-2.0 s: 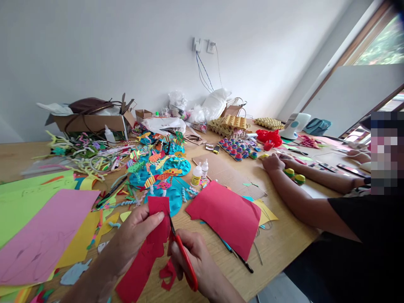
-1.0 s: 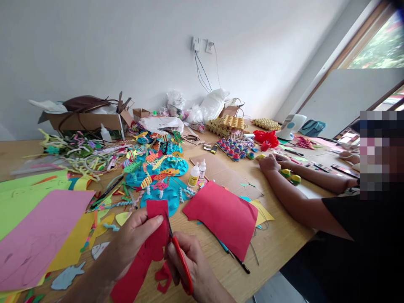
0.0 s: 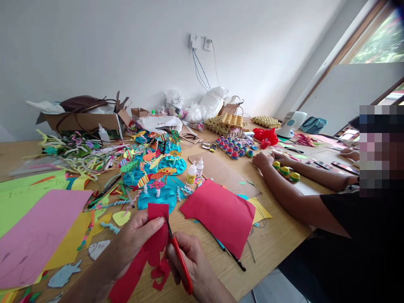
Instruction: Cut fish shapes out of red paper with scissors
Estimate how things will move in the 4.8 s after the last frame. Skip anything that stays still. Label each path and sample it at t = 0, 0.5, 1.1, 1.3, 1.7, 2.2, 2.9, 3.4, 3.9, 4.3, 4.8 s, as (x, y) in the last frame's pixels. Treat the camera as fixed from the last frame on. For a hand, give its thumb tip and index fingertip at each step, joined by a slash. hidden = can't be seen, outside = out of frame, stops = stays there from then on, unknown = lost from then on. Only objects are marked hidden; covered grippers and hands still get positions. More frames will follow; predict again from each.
red-handled scissors: (178, 255) (182, 259) (183, 260) (185, 261) (184, 260) (184, 265) (190, 241) (194, 224) (195, 225) (188, 229) (178, 238)
small red paper piece with fish outline: (157, 233) (159, 239) (163, 241) (163, 241) (163, 243) (158, 250) (154, 259) (160, 231) (161, 229) (153, 234) (142, 243)
left hand: (169, 219)/(169, 223) (170, 223)/(170, 228) (173, 222)/(172, 224) (173, 221)/(173, 225) (175, 221)/(172, 227) (171, 230)/(170, 232) (168, 250)/(169, 257) (151, 238)/(157, 230) (147, 238)/(146, 239) (152, 245)/(153, 245) (153, 240)/(153, 237)
right hand: (164, 243)/(172, 264) (168, 251)/(180, 270) (169, 249)/(174, 269) (171, 248)/(175, 270) (169, 251)/(175, 268) (172, 261)/(183, 279) (169, 254)/(177, 244) (177, 224)/(182, 222) (178, 223)/(183, 222) (171, 226)/(177, 225) (159, 237)/(166, 236)

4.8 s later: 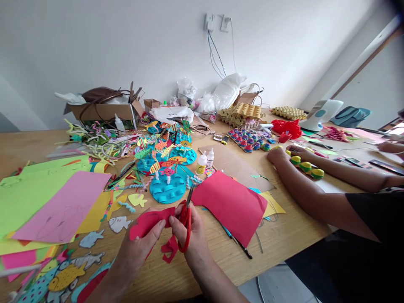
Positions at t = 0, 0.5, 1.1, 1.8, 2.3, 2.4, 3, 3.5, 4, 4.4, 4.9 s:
red-handled scissors: (186, 220) (173, 254) (176, 253) (182, 251) (183, 250) (183, 250) (186, 248) (186, 248) (189, 245) (192, 245) (192, 244)
small red paper piece with fish outline: (153, 220) (144, 211) (146, 212) (149, 209) (151, 209) (151, 209) (155, 209) (155, 218) (160, 223) (168, 231) (170, 231)
left hand: (164, 219)/(164, 216) (155, 208)/(152, 228) (158, 209)/(159, 221) (166, 210)/(166, 217) (166, 211)/(166, 218) (166, 211)/(166, 218) (147, 203)/(152, 197) (159, 219)/(162, 222) (172, 211)/(172, 214) (177, 213)/(177, 216) (177, 213)/(178, 214)
right hand: (168, 217)/(175, 217) (160, 248)/(169, 261) (161, 242)/(170, 259) (168, 244)/(176, 262) (170, 243)/(177, 262) (170, 243)/(177, 261) (170, 244)/(186, 256) (171, 245)/(190, 256) (174, 242)/(186, 256) (184, 237)/(183, 255) (186, 236)/(178, 255)

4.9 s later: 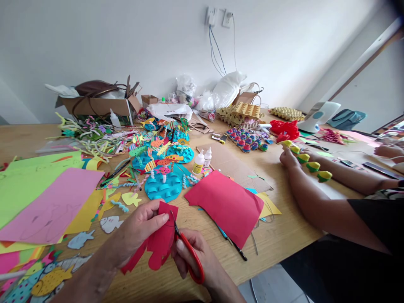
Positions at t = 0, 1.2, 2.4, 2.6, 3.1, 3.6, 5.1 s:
red-handled scissors: (186, 247) (186, 250) (201, 251) (205, 226) (197, 215) (192, 218) (181, 252)
small red paper piece with fish outline: (163, 234) (164, 236) (157, 224) (159, 232) (163, 211) (158, 211) (152, 209)
left hand: (171, 215)/(172, 216) (174, 214)/(174, 217) (165, 215)/(160, 222) (169, 224)/(167, 232) (156, 220)/(163, 220) (166, 214)/(167, 214) (163, 210)/(165, 214)
right hand: (179, 239)/(171, 258) (179, 242)/(174, 259) (193, 250)/(199, 264) (186, 233)/(191, 228) (180, 213)/(187, 212) (174, 214)/(181, 214) (168, 236)/(171, 261)

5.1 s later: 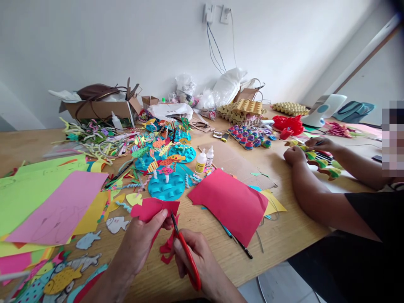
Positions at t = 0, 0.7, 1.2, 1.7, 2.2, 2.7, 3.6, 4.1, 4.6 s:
small red paper piece with fish outline: (156, 209) (159, 209) (159, 209) (159, 210) (160, 210) (162, 212) (162, 214) (162, 214) (163, 218)
left hand: (166, 210)/(169, 214) (172, 213)/(173, 218) (172, 212)/(173, 216) (171, 214)/(172, 219) (169, 215)/(172, 221) (174, 216)/(176, 222) (171, 220)/(174, 225) (170, 219)/(174, 228) (169, 221)/(169, 234)
right hand: (172, 236)/(176, 261) (179, 239)/(178, 261) (179, 238)/(179, 259) (178, 242)/(179, 263) (178, 244)/(183, 263) (179, 242)/(180, 262) (176, 245)/(181, 265) (176, 245)/(184, 264) (175, 250)/(186, 266)

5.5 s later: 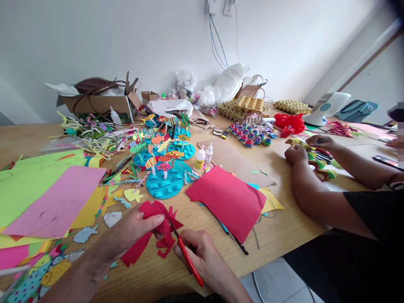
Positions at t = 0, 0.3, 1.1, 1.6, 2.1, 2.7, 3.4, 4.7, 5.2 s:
small red paper piece with fish outline: (162, 214) (162, 214) (171, 216) (173, 216) (173, 216) (170, 221) stops
left hand: (167, 219)/(165, 228) (167, 217)/(163, 228) (176, 211)/(169, 217) (179, 211)/(171, 218) (177, 212)/(171, 217) (174, 214)/(166, 222) (174, 220)/(165, 225) (170, 215)/(163, 227) (171, 214)/(164, 226)
right hand: (173, 246)/(187, 259) (174, 245)/(187, 259) (181, 237)/(175, 254) (181, 235)/(176, 253) (180, 236)/(179, 258) (181, 240)/(181, 261) (180, 245)/(185, 265) (177, 242)/(180, 260) (178, 245)/(186, 264)

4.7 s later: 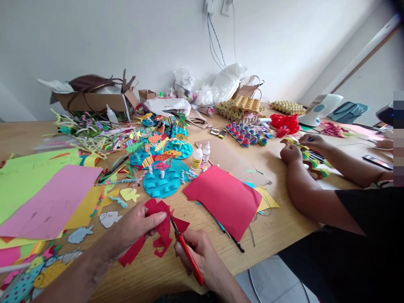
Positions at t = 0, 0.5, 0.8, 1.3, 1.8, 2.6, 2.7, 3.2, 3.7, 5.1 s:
right hand: (174, 241)/(176, 259) (175, 243)/(183, 263) (174, 242)/(181, 262) (171, 241)/(179, 259) (171, 239)/(175, 258) (171, 239)/(170, 258) (170, 242)/(168, 259) (170, 242)/(169, 260) (169, 243)/(164, 258) (169, 244)/(177, 261)

